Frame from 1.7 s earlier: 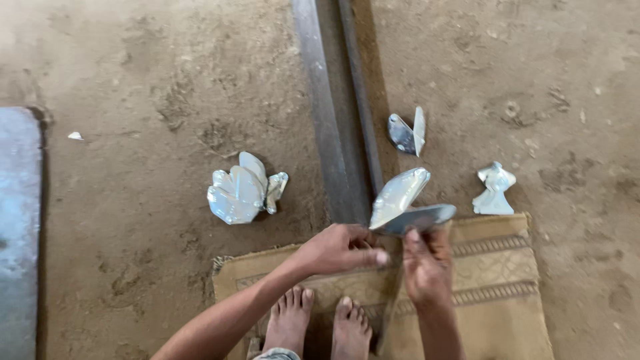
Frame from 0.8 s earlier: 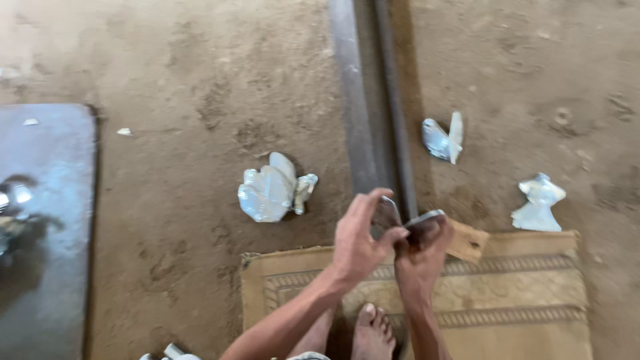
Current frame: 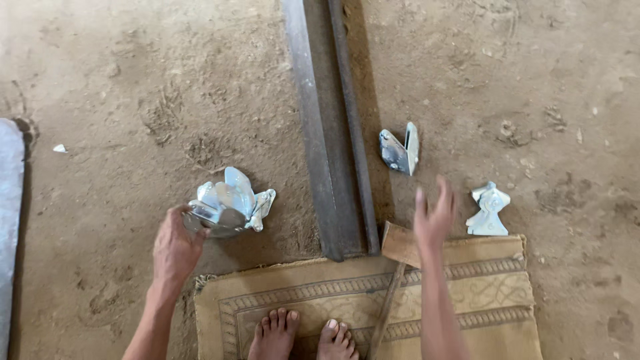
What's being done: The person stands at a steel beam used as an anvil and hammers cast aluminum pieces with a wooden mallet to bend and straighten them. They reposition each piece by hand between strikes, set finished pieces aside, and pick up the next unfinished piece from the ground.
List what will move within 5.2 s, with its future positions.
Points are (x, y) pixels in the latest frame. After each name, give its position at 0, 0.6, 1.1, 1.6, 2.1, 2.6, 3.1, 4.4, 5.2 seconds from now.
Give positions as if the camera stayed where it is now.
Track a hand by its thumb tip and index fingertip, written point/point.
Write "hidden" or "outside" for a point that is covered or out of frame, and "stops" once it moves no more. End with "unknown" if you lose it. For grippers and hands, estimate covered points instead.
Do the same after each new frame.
wooden mallet: (402, 247) (411, 243) (533, 234) (440, 207) (448, 227) (594, 305) (407, 217) (414, 170) (438, 234)
V-shaped aluminum piece: (217, 214) (333, 182) (333, 185) (334, 184) (335, 184) (334, 184) (331, 184) (332, 185) (337, 205)
left hand: (211, 226)/(185, 201) (319, 167)/(314, 158) (321, 170)/(316, 161) (322, 172)/(317, 165) (322, 172)/(318, 166) (321, 174)/(311, 164) (320, 174)/(309, 161) (331, 196)/(327, 181) (347, 182)/(376, 171)
right hand: (418, 193)/(438, 180) (391, 319)/(394, 317) (418, 318)/(426, 313) (422, 323)/(423, 321) (410, 314)/(411, 310) (429, 333)/(423, 323) (394, 322)/(403, 314) (398, 284)/(400, 286) (405, 331)/(410, 330)

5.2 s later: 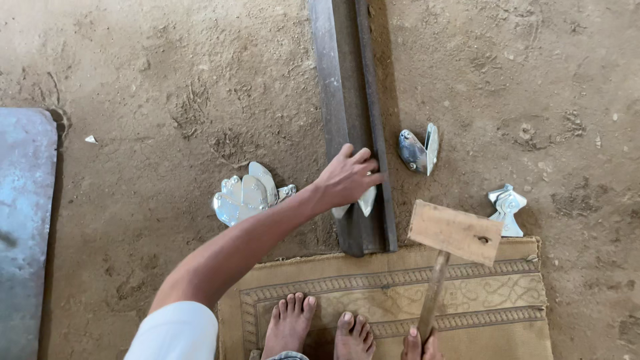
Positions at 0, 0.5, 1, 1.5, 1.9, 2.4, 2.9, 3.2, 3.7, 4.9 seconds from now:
wooden mallet: (453, 234) (561, 198) (525, 166) (566, 332) (433, 231) (442, 229) (442, 229) (442, 229) (433, 231) (455, 198)
V-shaped aluminum piece: (360, 202) (357, 194) (356, 192) (355, 191) (354, 207) (400, 251) (402, 216) (422, 151) stops
V-shaped aluminum piece: (240, 201) (240, 201) (240, 201) (240, 201) (240, 201) (240, 201) (246, 200) (236, 208) (352, 185) (355, 183)
left hand: (366, 180)/(395, 169) (345, 188)/(342, 178) (345, 189)/(344, 181) (345, 192)/(344, 185) (359, 200)/(352, 191) (387, 257)/(382, 224) (292, 214)/(275, 179) (236, 228)/(208, 195) (335, 175)/(331, 160) (340, 174)/(334, 161)
right hand: (415, 328)/(419, 328) (462, 312)/(462, 304) (428, 289)/(425, 289) (446, 328)/(441, 320) (393, 318)/(414, 305) (390, 264)/(409, 228) (387, 230)/(416, 204) (419, 161)/(450, 141) (396, 304)/(420, 299) (431, 325)/(433, 318)

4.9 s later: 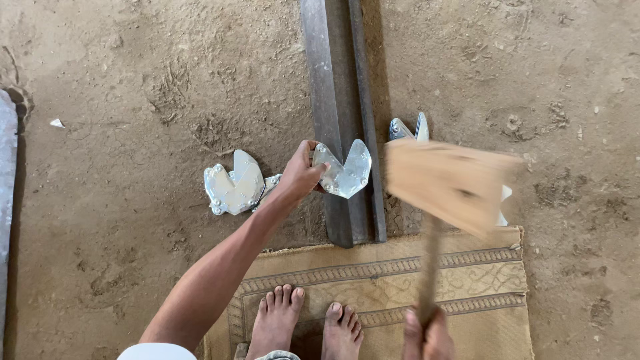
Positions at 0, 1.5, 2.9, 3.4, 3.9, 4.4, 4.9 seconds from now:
wooden mallet: (448, 188) (385, 180) (443, 231) (444, 211) (533, 341) (540, 230) (459, 202)
V-shaped aluminum piece: (344, 173) (336, 173) (358, 197) (346, 188) stops
left hand: (329, 163)/(323, 150) (337, 181)/(330, 168) (344, 207)/(354, 164) (331, 166)/(328, 152) (335, 181)/(333, 173) stops
right hand: (418, 313)/(419, 306) (395, 291)/(395, 295) (405, 320)/(407, 325) (396, 315)/(397, 313) (510, 315)/(491, 311) (418, 304)/(418, 298) (410, 311)/(407, 307)

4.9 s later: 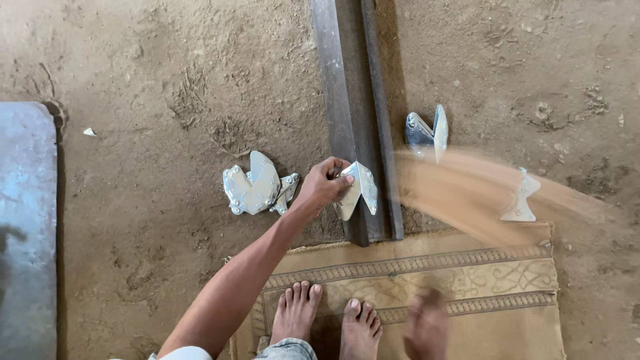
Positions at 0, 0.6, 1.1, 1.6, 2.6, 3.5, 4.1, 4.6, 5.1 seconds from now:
wooden mallet: (480, 198) (448, 225) (448, 225) (448, 225) (437, 216) (394, 167) (629, 302) (602, 303) outside
V-shaped aluminum piece: (356, 187) (442, 247) (394, 233) (439, 145) (428, 139) stops
V-shaped aluminum piece: (252, 187) (252, 187) (252, 187) (254, 187) (358, 162) (351, 165) (358, 164) stops
left hand: (352, 177)/(350, 171) (411, 258)/(411, 233) (388, 236)/(378, 199) (246, 212)/(239, 164) (341, 151)/(344, 140) (342, 150)/(345, 137) (341, 152)/(346, 138) (343, 152)/(347, 138) (341, 153)/(342, 135)
right hand: (430, 308)/(427, 304) (431, 260)/(458, 240) (379, 237)/(410, 207) (426, 162)/(452, 134) (414, 316)/(413, 311) (411, 292)/(419, 290) (446, 317)/(447, 315) (431, 312)/(434, 310) (474, 334)/(473, 320)

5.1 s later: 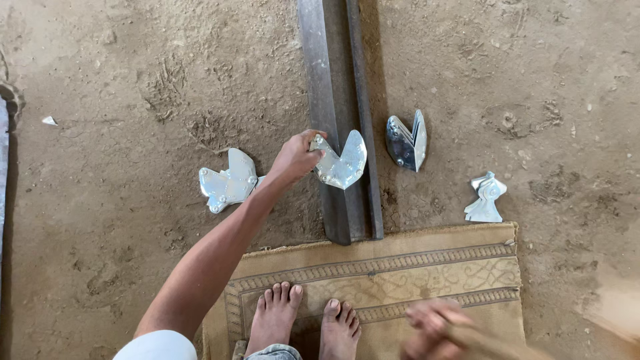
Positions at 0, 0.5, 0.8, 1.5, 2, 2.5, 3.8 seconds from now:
wooden mallet: (612, 310) (441, 190) (560, 261) (549, 261) (519, 327) (433, 223) (571, 270)
V-shaped aluminum piece: (340, 164) (337, 164) (340, 164) (337, 164) (336, 164) (356, 207) (344, 182)
left hand: (323, 153)/(324, 136) (333, 170)/(311, 154) (332, 175)/(324, 163) (328, 179)/(325, 171) (328, 178)/(324, 170) (344, 192)/(369, 169) (328, 175)/(329, 170)
right hand: (450, 328)/(449, 315) (402, 311)/(407, 309) (412, 298)/(416, 293) (454, 284)/(449, 292) (439, 305)/(440, 296) (389, 319)/(394, 321) (417, 291)/(416, 294)

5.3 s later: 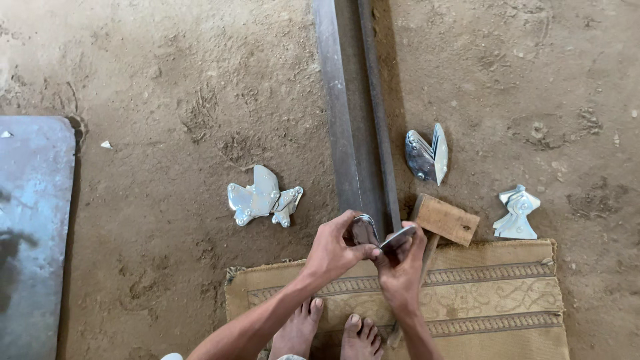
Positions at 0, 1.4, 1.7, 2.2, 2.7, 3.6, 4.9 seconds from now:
wooden mallet: (444, 221) (443, 222) (448, 219) (462, 182) (435, 181) (624, 308) (432, 197)
V-shaped aluminum piece: (381, 240) (412, 147) stops
V-shaped aluminum piece: (254, 196) (304, 198) (357, 176) stops
left hand: (379, 254)/(367, 223) (288, 198)/(286, 190) (342, 165)/(342, 163) (342, 166)/(347, 154) (344, 167)/(347, 156) (344, 167)/(348, 156) (348, 169)/(332, 155)
right hand: (369, 249)/(403, 222) (397, 317)/(422, 303) (423, 319)/(421, 309) (434, 324)/(433, 323) (422, 311)/(430, 306) (448, 339)/(446, 325) (413, 321)/(418, 321)

